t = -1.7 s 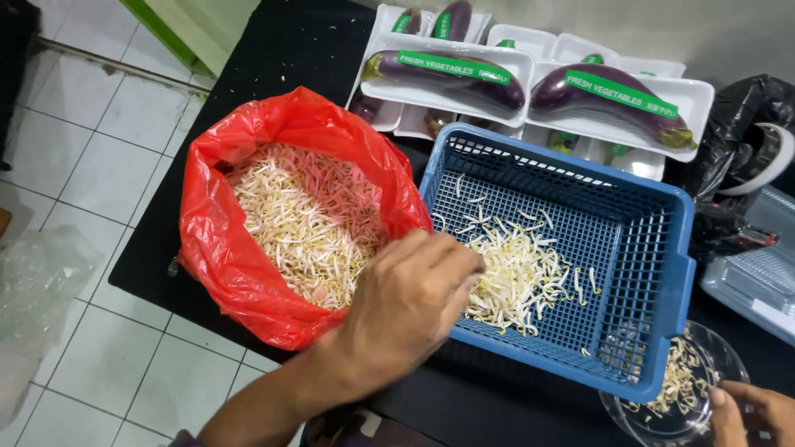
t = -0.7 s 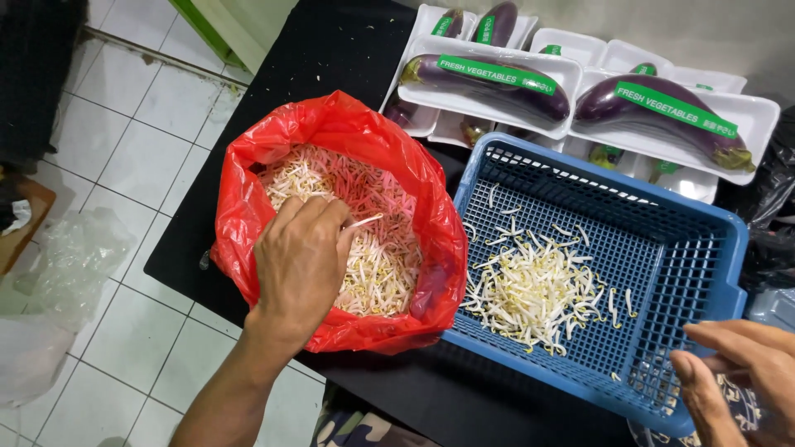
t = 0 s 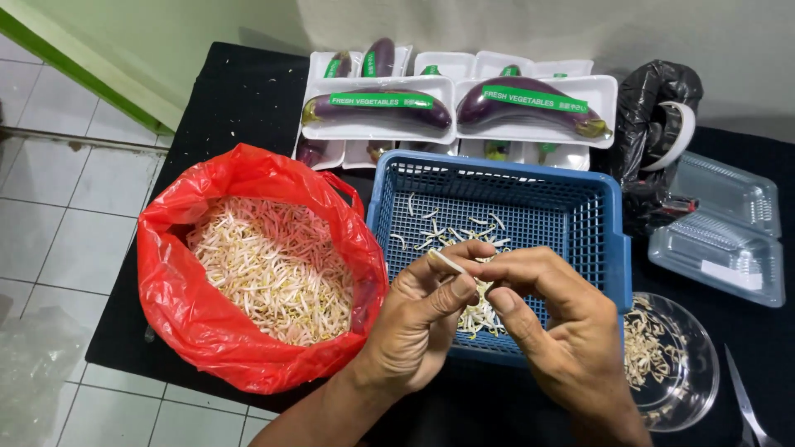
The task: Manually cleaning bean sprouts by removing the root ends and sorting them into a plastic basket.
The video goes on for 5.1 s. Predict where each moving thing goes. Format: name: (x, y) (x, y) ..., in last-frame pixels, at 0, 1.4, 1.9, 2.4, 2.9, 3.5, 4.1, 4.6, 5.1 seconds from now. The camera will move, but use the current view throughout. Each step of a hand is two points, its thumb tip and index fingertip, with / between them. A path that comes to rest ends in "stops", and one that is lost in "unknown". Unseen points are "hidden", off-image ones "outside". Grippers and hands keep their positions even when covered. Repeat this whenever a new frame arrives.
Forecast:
white bean sprout: hidden hidden hidden (383, 276) (469, 300) (465, 320) hidden hidden hidden
white bean sprout: hidden hidden hidden hidden hidden hidden hidden (315, 254) (445, 306)
left hand: (469, 284)/(474, 268) (331, 260)/(332, 237) (285, 242)/(277, 234) (372, 277)/(371, 278) (489, 341)/(457, 286) (491, 322)/(487, 324) (287, 251)/(295, 245) (309, 254)/(313, 244) (443, 305)/(447, 295)
right hand: (495, 291)/(477, 274) (719, 330)/(715, 337) (674, 342)/(687, 319) (482, 357)/(482, 325) (476, 307)/(480, 308) (517, 344)/(515, 356) (673, 347)/(667, 338) (562, 345)/(566, 314) (454, 316)/(449, 306)

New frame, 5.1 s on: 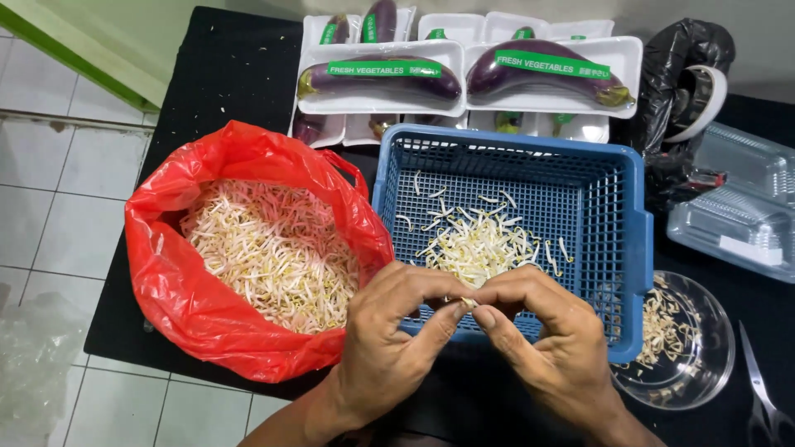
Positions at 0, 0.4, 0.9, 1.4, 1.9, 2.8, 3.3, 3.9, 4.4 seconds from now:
white bean sprout: hidden hidden hidden hidden (306, 243) (465, 303) hidden hidden hidden
left hand: (467, 303)/(472, 292) (499, 316)/(491, 306) (458, 296)/(493, 255) (341, 259)/(326, 238) (301, 242)/(300, 246) (476, 315)/(469, 302) (486, 286)/(490, 275) (303, 235)/(313, 211) (322, 252)/(321, 249)
right hand: (477, 312)/(471, 301) (490, 316)/(497, 321) (700, 341)/(684, 330) (712, 337)/(712, 311) (576, 329)/(574, 276) (473, 309)/(475, 298) (576, 307)/(563, 317) (687, 327)/(685, 302) (607, 295)/(622, 252)

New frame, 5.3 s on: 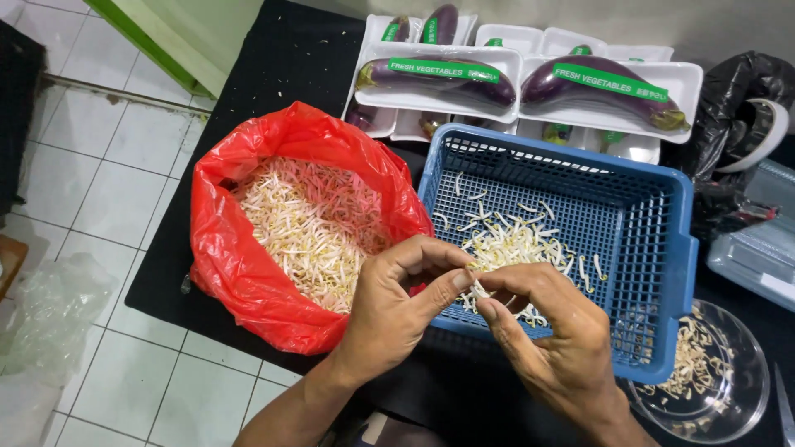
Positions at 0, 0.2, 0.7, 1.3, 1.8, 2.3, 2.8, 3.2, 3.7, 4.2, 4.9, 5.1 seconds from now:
small pinch of bean sprouts: (478, 288) (495, 284) (545, 259) (540, 279) (555, 264) (550, 288) (557, 280) (545, 264) (549, 291) hidden hidden hidden
left hand: (472, 277)/(473, 264) (493, 285)/(495, 275) (500, 285)/(499, 259) (525, 290)/(525, 286) (539, 265)/(555, 196) (542, 302)/(577, 214) (548, 303)/(572, 222) (540, 268)/(536, 264) (547, 291)/(538, 294) (496, 263)/(520, 228) (326, 201)/(330, 197) (324, 196)/(331, 183)
right hand: (479, 302)/(478, 281) (500, 295)/(500, 294) (557, 259)/(568, 267) (540, 298)/(545, 294) (563, 273)/(566, 267) (556, 294)/(551, 284) (557, 287)/(562, 276) (544, 273)/(550, 260) (553, 299)/(563, 294) (707, 353)/(711, 349) (712, 355)/(722, 343) (692, 343)/(710, 333)

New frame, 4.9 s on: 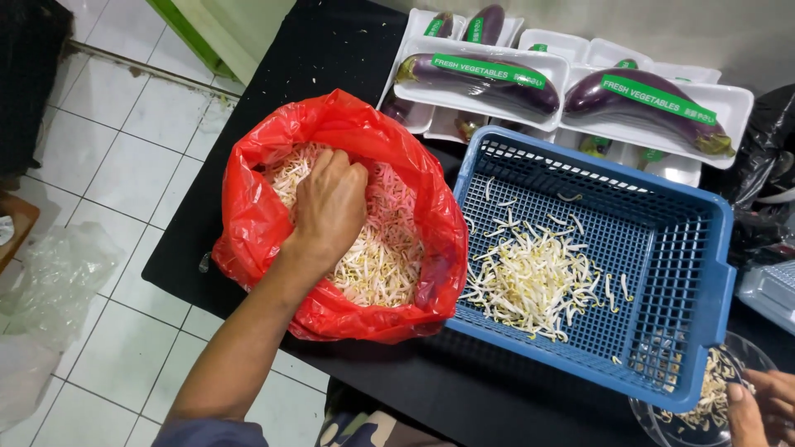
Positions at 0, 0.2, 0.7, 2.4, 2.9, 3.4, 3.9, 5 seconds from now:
small pinch of bean sprouts: hidden hidden hidden hidden hidden (370, 189) (393, 227) (592, 291)
left hand: (353, 194)/(358, 189) (353, 188)/(361, 176) (591, 272)/(603, 264) (348, 188)/(364, 211) (383, 184)/(389, 183) (385, 200)/(388, 166) (407, 241)/(415, 205) (589, 302)/(594, 279)
right hand: (731, 388)/(742, 377) (711, 373)/(730, 365) (738, 348)/(733, 331) (743, 369)/(766, 318) (710, 330)/(719, 286) (648, 329)/(648, 272) (467, 298)/(476, 253) (587, 303)/(592, 280)

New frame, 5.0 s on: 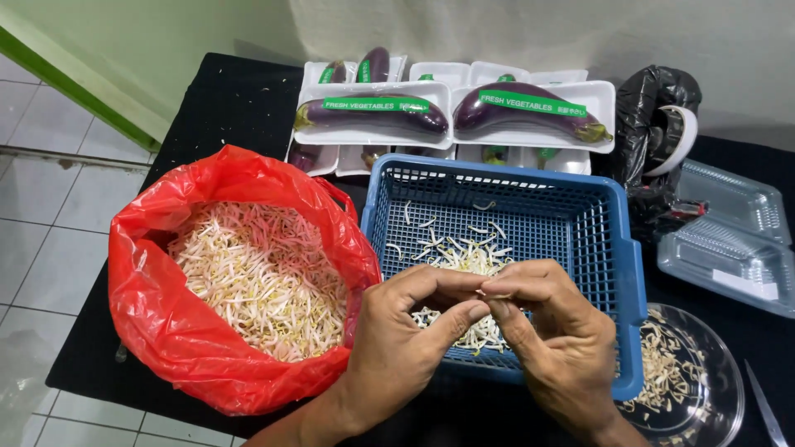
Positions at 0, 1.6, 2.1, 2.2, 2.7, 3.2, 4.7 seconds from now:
white bean sprout: hidden hidden hidden hidden (442, 299) (507, 308) (504, 324)
left hand: (488, 308)/(489, 284) (276, 271)/(293, 256) (282, 271)/(285, 270) (285, 270)/(286, 264) (434, 299)/(439, 295) (494, 310)/(505, 302) (501, 315)/(501, 302)

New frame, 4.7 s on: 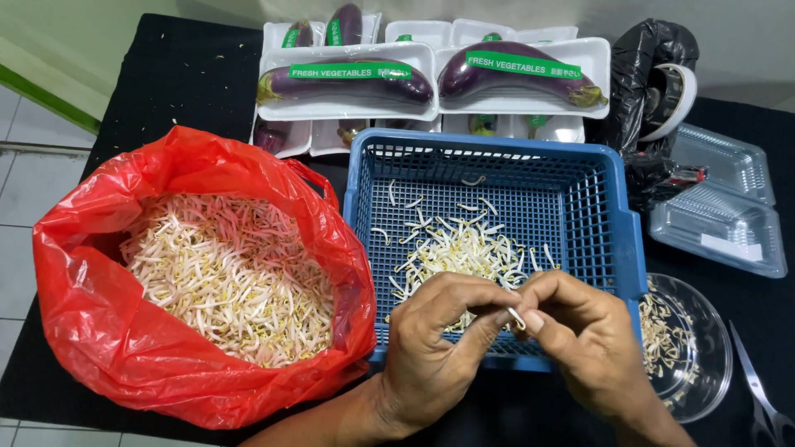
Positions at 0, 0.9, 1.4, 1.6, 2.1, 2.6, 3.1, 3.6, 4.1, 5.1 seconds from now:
white bean sprout: hidden hidden hidden hidden (494, 311) (507, 291) (509, 311) hidden hidden hidden
left hand: (515, 311)/(514, 297) (247, 237)/(251, 245) (271, 253)/(278, 247) (387, 297)/(392, 293) (481, 308)/(490, 294) (461, 286)/(496, 281) (506, 311)/(495, 308) (258, 256)/(265, 236) (247, 233)/(253, 239) (458, 327)/(456, 320)
right hand: (524, 315)/(517, 320) (685, 328)/(675, 299) (572, 335)/(565, 279) (523, 346)/(512, 312) (500, 322)/(505, 305) (520, 292)/(531, 288) (521, 316)/(524, 316) unknown

